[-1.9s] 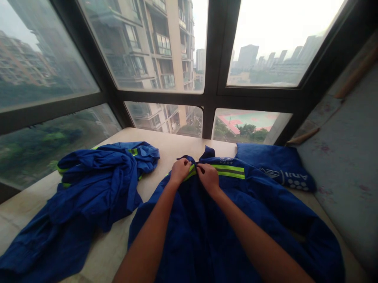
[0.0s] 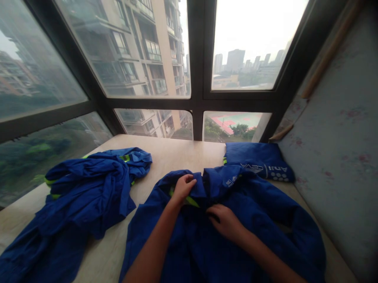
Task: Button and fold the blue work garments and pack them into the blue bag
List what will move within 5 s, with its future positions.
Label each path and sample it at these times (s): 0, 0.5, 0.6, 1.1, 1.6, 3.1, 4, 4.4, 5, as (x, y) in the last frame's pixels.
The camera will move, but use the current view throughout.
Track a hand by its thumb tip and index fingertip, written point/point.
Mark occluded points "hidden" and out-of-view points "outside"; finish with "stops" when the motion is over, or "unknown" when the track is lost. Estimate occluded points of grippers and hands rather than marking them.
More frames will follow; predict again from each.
blue work jacket with yellow stripes: (204, 232) (214, 235) (214, 235) (211, 240) (212, 245) (212, 253) (212, 259) (213, 257) (217, 254)
left hand: (199, 181)/(196, 179) (195, 200)/(195, 199) (184, 200)/(184, 200) (172, 224)/(172, 212) (177, 208)/(181, 201) (182, 218)/(181, 224) (186, 225)/(181, 224) (180, 218)/(177, 215) (185, 216)/(183, 215)

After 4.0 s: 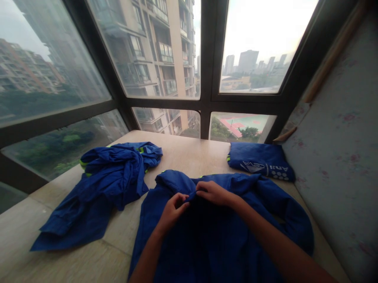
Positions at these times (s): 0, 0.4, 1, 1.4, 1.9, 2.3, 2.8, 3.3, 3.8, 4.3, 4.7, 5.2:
blue work jacket with yellow stripes: (210, 230) (211, 228) (214, 225) (213, 223) (212, 222) (212, 225) (211, 226) (211, 226) (210, 216) (201, 189) (200, 194) (202, 201)
left hand: (190, 203)/(186, 203) (186, 196)/(183, 195) (190, 195)/(188, 195) (187, 197)/(190, 194) (184, 199)/(181, 194) (182, 195)/(184, 193) (182, 203)/(178, 192) (183, 193)/(177, 182) (181, 174)/(178, 166) (191, 131)/(188, 127) (198, 182)/(198, 173) (189, 197)/(193, 189)
right hand: (198, 193)/(195, 195) (195, 186)/(196, 191) (199, 177)/(201, 180) (201, 183)/(200, 184) (237, 180)/(233, 178) (234, 188)/(230, 187) (231, 196)/(232, 185) (237, 189)/(237, 179) (236, 171)/(236, 160) (212, 124)/(212, 118) (208, 171)/(204, 164) (204, 207)/(199, 199)

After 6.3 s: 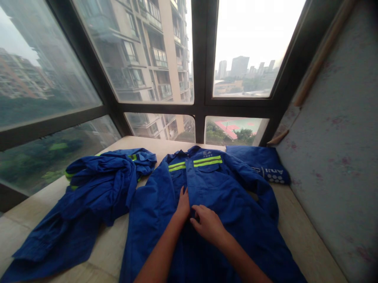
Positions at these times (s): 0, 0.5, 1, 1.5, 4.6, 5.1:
blue work jacket with yellow stripes: (198, 212) (196, 213) (200, 216) (195, 213) (179, 116) (188, 200)
left hand: (195, 197)/(199, 187) (166, 242)/(171, 222) (142, 254)/(149, 239) (130, 196)/(137, 190) (45, 135)/(68, 138) unknown
right hand: (194, 217)/(190, 211) (209, 248)/(199, 231) (276, 261)/(276, 250) (265, 260)/(267, 242) (294, 71)/(283, 67) (284, 259)/(273, 242)

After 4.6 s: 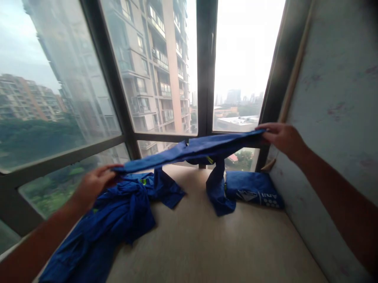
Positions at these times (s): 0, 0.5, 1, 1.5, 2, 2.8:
blue work jacket with yellow stripes: (192, 151) (196, 223) (199, 230) (200, 234) (199, 232) (202, 230)
right hand: (262, 132)/(256, 128) (285, 280)/(274, 265) (248, 280)/(241, 274) (211, 266)/(208, 257) (211, 274)/(207, 277) (211, 274)/(207, 277)

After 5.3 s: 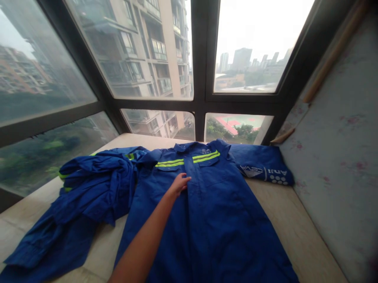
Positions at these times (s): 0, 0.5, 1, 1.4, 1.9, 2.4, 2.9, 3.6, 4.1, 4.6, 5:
blue work jacket with yellow stripes: (195, 206) (196, 210) (194, 207) (193, 204) (192, 199) (192, 201) (191, 202) (190, 203) (189, 205) (191, 209) (190, 204)
left hand: (191, 177)/(187, 174) (196, 193)/(196, 182) unknown

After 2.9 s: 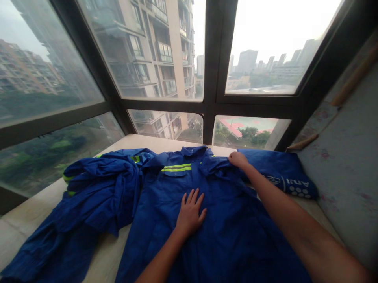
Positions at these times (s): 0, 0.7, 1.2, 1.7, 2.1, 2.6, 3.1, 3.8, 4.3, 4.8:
blue work jacket with yellow stripes: (200, 212) (199, 214) (199, 217) (202, 222) (199, 215) (199, 205) (200, 203) (201, 218) (202, 227) (204, 232)
left hand: (205, 210)/(205, 194) (206, 210)/(204, 196) (205, 210)/(204, 198) (192, 199)/(197, 194) (197, 177)/(195, 173) (211, 156)/(208, 156) (209, 162)/(206, 156) (221, 239)/(209, 210) (244, 270)/(218, 236) outside/(253, 268)
right hand: (228, 158)/(230, 161) (217, 177)/(216, 169) (238, 180)/(233, 175) outside (228, 186)/(226, 183) (247, 171)/(248, 170) (257, 177)/(259, 171) (245, 233)/(241, 244) (278, 268)/(273, 247) (290, 273)/(281, 262)

